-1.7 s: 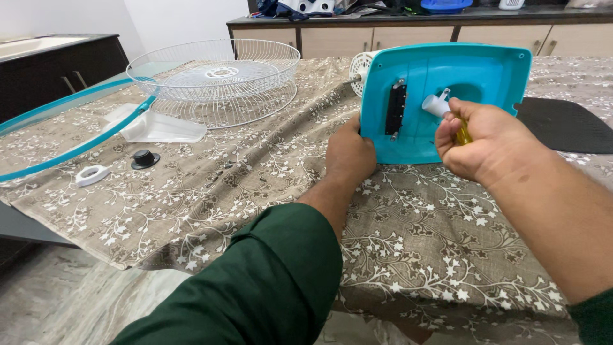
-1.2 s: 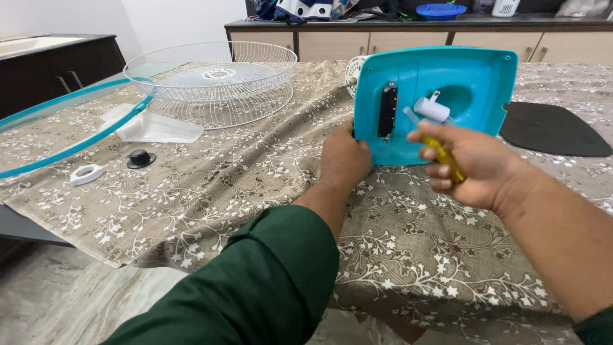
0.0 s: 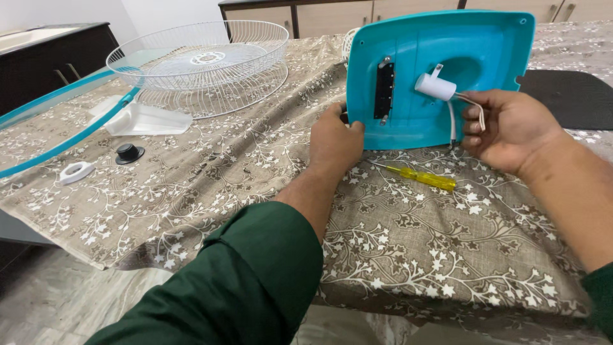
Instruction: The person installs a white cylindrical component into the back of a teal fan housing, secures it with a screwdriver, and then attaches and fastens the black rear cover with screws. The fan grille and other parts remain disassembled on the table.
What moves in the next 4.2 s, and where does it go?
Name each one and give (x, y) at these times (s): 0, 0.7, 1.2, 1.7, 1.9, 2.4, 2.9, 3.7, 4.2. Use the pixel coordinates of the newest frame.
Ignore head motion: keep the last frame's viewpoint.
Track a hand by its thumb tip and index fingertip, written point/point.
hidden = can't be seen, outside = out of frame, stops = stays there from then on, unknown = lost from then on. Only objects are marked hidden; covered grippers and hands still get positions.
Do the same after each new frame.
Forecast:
left hand: (357, 124)/(349, 106) (358, 125)/(346, 108) (359, 125)/(342, 103) (376, 113)/(363, 97) (423, 142)/(413, 112) (432, 111)/(432, 90) (432, 113)/(441, 102) (428, 117)/(424, 118) (434, 116)/(428, 121)
right hand: (471, 91)/(471, 101) (468, 87)/(451, 96) (472, 98)/(462, 107) (454, 103)/(443, 116) (450, 105)/(436, 117) (452, 102)/(440, 112) (455, 100)/(446, 109) (451, 101)/(444, 110) (443, 103)/(438, 112)

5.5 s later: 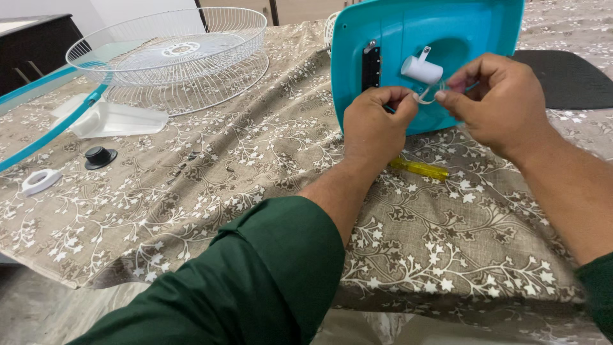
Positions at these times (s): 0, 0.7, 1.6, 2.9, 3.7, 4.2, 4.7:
left hand: (415, 98)/(411, 99) (424, 105)/(418, 103) (412, 96)/(418, 108) (421, 102)/(417, 94) (421, 101)/(423, 105) (425, 103)/(420, 111) (418, 98)/(424, 104)
right hand: (440, 96)/(452, 90) (430, 95)/(430, 92) (424, 106)/(426, 105) (437, 88)/(435, 91) (433, 86)/(432, 86) (427, 88)/(427, 89) (436, 85)/(434, 86)

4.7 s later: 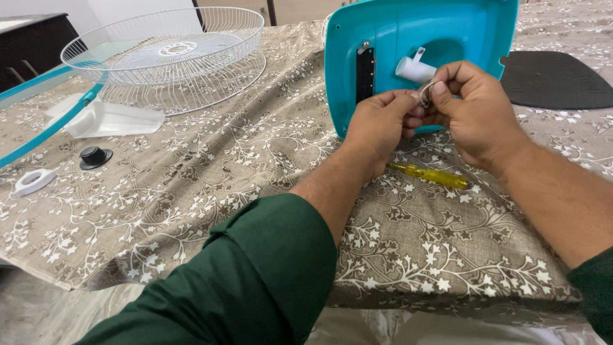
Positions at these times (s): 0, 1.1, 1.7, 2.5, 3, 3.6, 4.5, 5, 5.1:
left hand: (415, 96)/(421, 103) (408, 98)/(409, 109) (408, 107)/(409, 100) (419, 104)/(419, 106) (415, 100)/(421, 105) (405, 98)/(412, 106) (414, 109)/(413, 104) (411, 96)/(409, 96) (412, 96)/(410, 97)
right hand: (434, 83)/(431, 84) (414, 126)/(417, 116) (418, 113)/(421, 109) (423, 104)/(428, 98) (421, 99)/(417, 94) (427, 105)/(427, 98) (418, 108)/(424, 100) stops

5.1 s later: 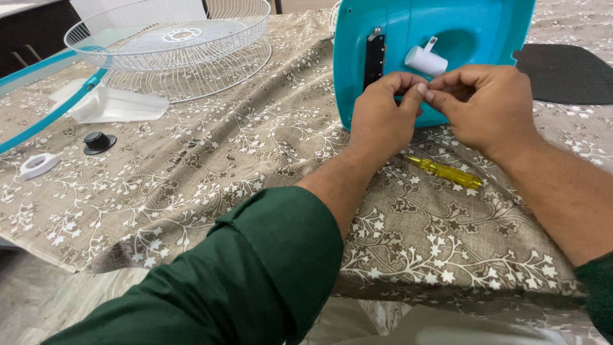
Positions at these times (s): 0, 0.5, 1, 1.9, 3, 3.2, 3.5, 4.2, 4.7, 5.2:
left hand: (423, 86)/(421, 87) (427, 90)/(427, 89) (430, 92)/(429, 90) (436, 82)/(436, 91) (434, 97)/(435, 108) (436, 96)/(436, 107) (436, 100)/(434, 109) (434, 96)/(436, 107) (434, 98)/(434, 109) (430, 103)/(433, 110)
right hand: (428, 94)/(436, 88) (431, 94)/(438, 90) (430, 97)/(444, 85) (451, 93)/(454, 82) (453, 128)/(456, 101) (446, 123)/(447, 107) (454, 115)/(458, 124) (445, 117)/(451, 103) (446, 106)/(446, 117) (441, 118)/(441, 107)

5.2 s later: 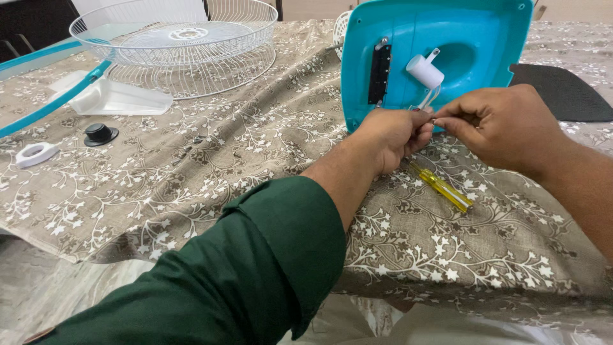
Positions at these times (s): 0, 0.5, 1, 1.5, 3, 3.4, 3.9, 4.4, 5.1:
right hand: (439, 125)/(439, 115) (439, 119)/(435, 126) (441, 125)/(446, 121) (451, 118)/(442, 131) (436, 125)/(441, 116) (442, 116)/(436, 127) (444, 122)/(434, 117) (439, 124)/(437, 120) (444, 120)/(445, 118)

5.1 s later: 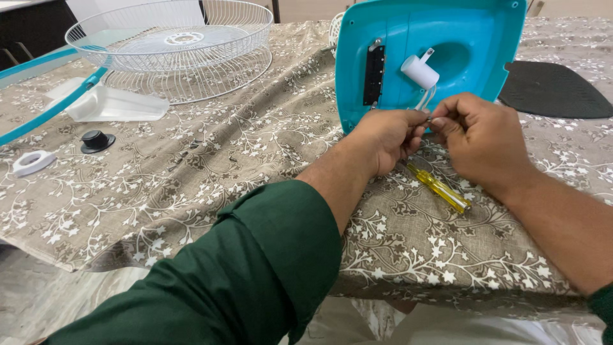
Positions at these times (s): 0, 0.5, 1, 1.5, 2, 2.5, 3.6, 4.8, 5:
yellow screwdriver: (436, 186) (436, 186) (436, 186) (419, 196) (261, 144) (151, 145) (144, 146) stops
black rear cover: (554, 89) (554, 89) (554, 89) (554, 89) (554, 89) (554, 89) (554, 89) (540, 78) (573, 43)
left hand: (426, 112)/(425, 121) (427, 109)/(424, 124) (405, 132)/(390, 118) (378, 180)/(389, 165) (234, 137)/(233, 134) (123, 161)/(114, 151) (331, 123)/(302, 87) (352, 145)/(332, 124) (350, 142)/(333, 123)
right hand: (437, 120)/(438, 118) (466, 94)/(449, 98) (432, 113)/(426, 128) (433, 123)/(448, 115) (368, 129)/(374, 119) (286, 215)/(269, 157) (517, 47)/(525, 57) (507, 103)/(542, 95) (515, 86)/(527, 88)

